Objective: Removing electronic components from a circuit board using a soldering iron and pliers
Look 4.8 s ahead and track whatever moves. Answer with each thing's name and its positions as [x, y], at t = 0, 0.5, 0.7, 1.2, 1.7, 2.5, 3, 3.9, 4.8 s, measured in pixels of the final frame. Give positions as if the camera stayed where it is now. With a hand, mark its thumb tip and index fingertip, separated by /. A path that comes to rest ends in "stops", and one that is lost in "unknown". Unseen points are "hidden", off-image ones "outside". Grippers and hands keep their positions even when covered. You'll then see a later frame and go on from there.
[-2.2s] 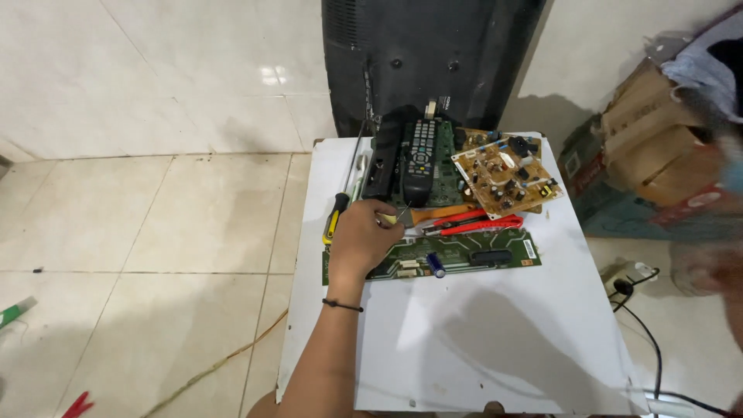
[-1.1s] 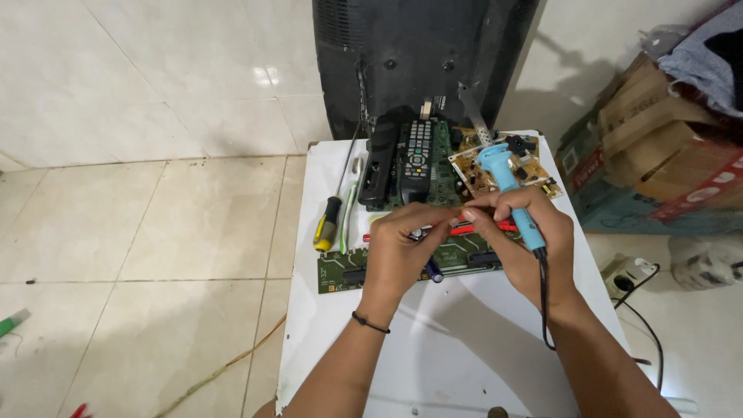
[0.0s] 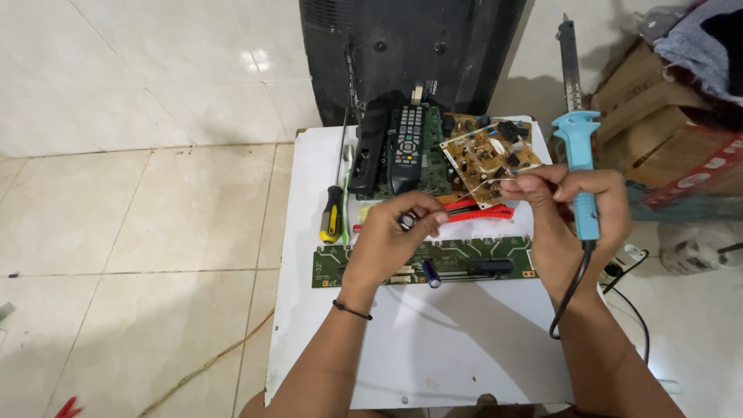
light blue soldering iron: [577, 139] [525, 152] [535, 149] [612, 239] [557, 322] [546, 339] [541, 341] stops
small blue capacitor: [407, 219] [390, 220] [383, 226] [362, 293] [355, 297] [358, 301] stops
thin solder wire: [470, 195] [455, 215] [390, 315] [390, 373] [389, 367] stops
left hand: [447, 219]/[443, 216] [442, 223]/[435, 213] [433, 227]/[432, 219] [401, 283]/[397, 285] [391, 296]/[385, 301] [393, 305]/[388, 306] [392, 307]/[387, 307] [395, 305]/[387, 306] [398, 305]/[389, 306]
right hand: [526, 179]/[566, 192] [495, 207]/[529, 211] [523, 199]/[544, 200] [686, 281]/[630, 249] [602, 328]/[581, 325] [586, 340]/[576, 351] stops

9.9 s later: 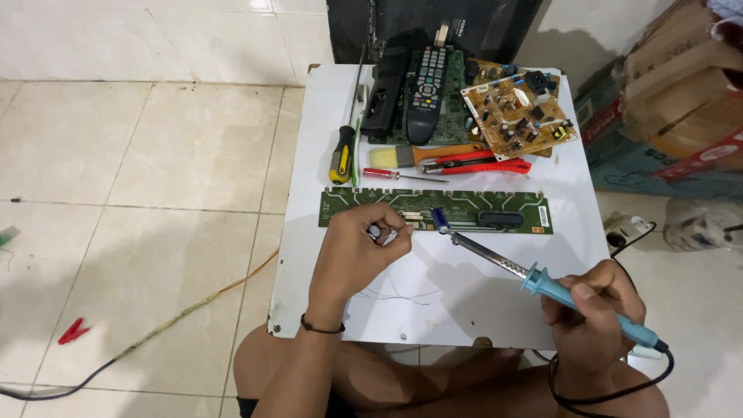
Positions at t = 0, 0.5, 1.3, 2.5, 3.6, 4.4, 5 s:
small blue capacitor: [374, 231] [375, 231] [377, 232] [384, 233] [379, 233] [379, 234] [390, 225]
left hand: [409, 234]/[401, 238] [409, 235]/[402, 236] [411, 235]/[405, 235] [416, 236]/[410, 237] [412, 235]/[406, 235] [413, 237]/[407, 235] [411, 235]/[375, 206]

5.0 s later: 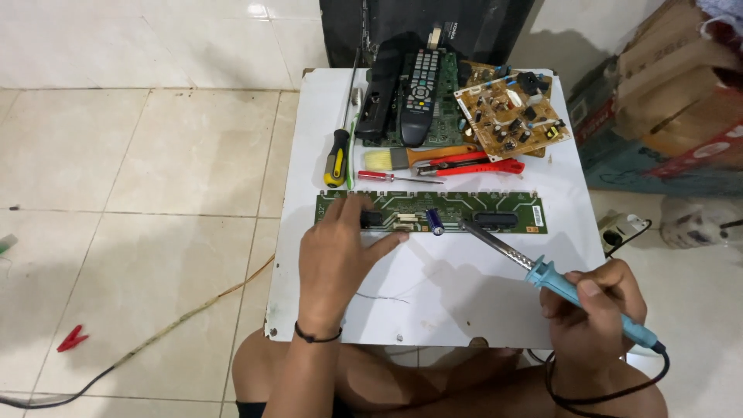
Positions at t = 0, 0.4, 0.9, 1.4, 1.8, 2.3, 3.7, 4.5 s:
light blue soldering iron: [549, 278] [551, 273] [555, 272] [554, 275] [555, 276] [555, 275] [689, 233] [563, 172]
small blue capacitor: [384, 225] [392, 218] [433, 250] [436, 252] [437, 251] [418, 234] [299, 132] [159, 166]
left hand: [405, 235]/[369, 207] [413, 228]/[410, 204] [432, 260]/[436, 240] [432, 257]/[438, 244] [432, 253]/[440, 245] [426, 245]/[422, 226] [302, 145]/[305, 116] [161, 188]/[152, 151]
right hand: [595, 286]/[595, 294] [601, 286]/[591, 290] [607, 287]/[598, 290] [609, 285]/[595, 292] [613, 287]/[593, 293] [613, 288]/[598, 293] [669, 252]/[666, 249] [569, 194]/[568, 167]

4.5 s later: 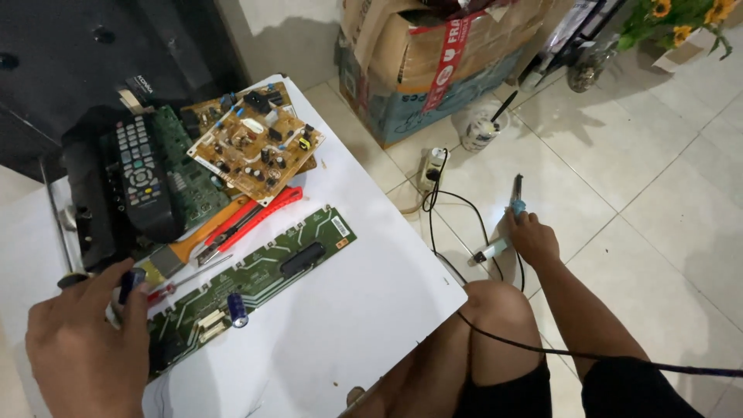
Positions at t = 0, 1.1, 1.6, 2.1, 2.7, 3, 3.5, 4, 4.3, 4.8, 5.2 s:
light blue soldering iron: [517, 209] [630, 334] stops
long green circuit board: [238, 295] [238, 295] [238, 295] [238, 295] [238, 295] [372, 270] [372, 268] [359, 199] [357, 123] [288, 165] [307, 173]
red utility knife: [250, 221] [250, 221] [375, 220] [382, 209] [414, 185] [424, 177] [431, 171] [480, 171] [499, 161] [432, 188] [461, 168]
small blue capacitor: [129, 284] [298, 196] [299, 199] [298, 214] [309, 225] stops
left hand: [131, 304]/[122, 273] [310, 202]/[300, 182] [314, 207]/[304, 185] [315, 218]/[308, 200] [326, 234]/[319, 211] [361, 282]/[364, 248] [366, 301]/[370, 242] [354, 227]/[345, 185] [327, 187]/[317, 170] [308, 177]/[290, 169] [288, 161]/[291, 207]
right hand: [521, 232]/[514, 209] [411, 356]/[398, 333] [385, 217]/[381, 209] [393, 219]/[391, 197] [408, 171]/[408, 156] [425, 164]/[419, 149] [432, 158]/[423, 140] [506, 172]/[464, 158] [504, 168]/[492, 179] [391, 195]/[399, 175] [422, 158]/[431, 142]

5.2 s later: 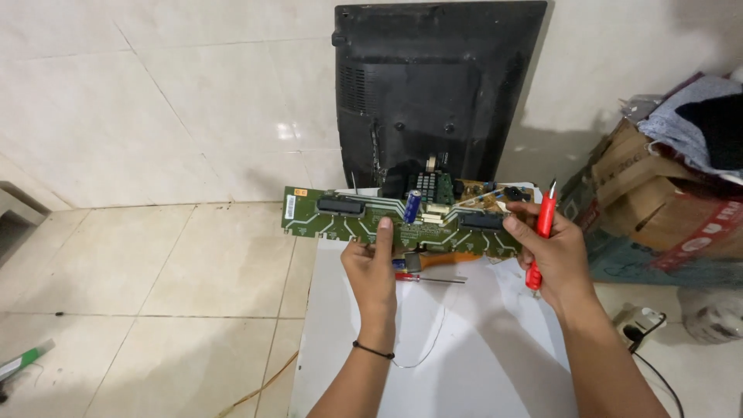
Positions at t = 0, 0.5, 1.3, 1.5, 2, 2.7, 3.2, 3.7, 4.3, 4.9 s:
long green circuit board: [404, 223] [410, 227] [415, 237] [415, 236] [405, 243] [417, 232] stops
red utility knife: [542, 236] [543, 228] [465, 268] [470, 263] [468, 259] [463, 257] [460, 256] [459, 262] hidden hidden
left hand: [394, 211]/[390, 250] [398, 218]/[393, 231] [396, 239]/[402, 251] [406, 226]/[384, 263] [392, 245]/[386, 257] [393, 235]/[404, 272] [392, 228]/[377, 262] [394, 233]/[379, 263] [391, 236]/[380, 258] [398, 232]/[383, 259]
right hand: [504, 222]/[512, 209] [522, 214]/[531, 215] [460, 260]/[448, 233] [461, 260]/[449, 232] [457, 257]/[447, 232] stops

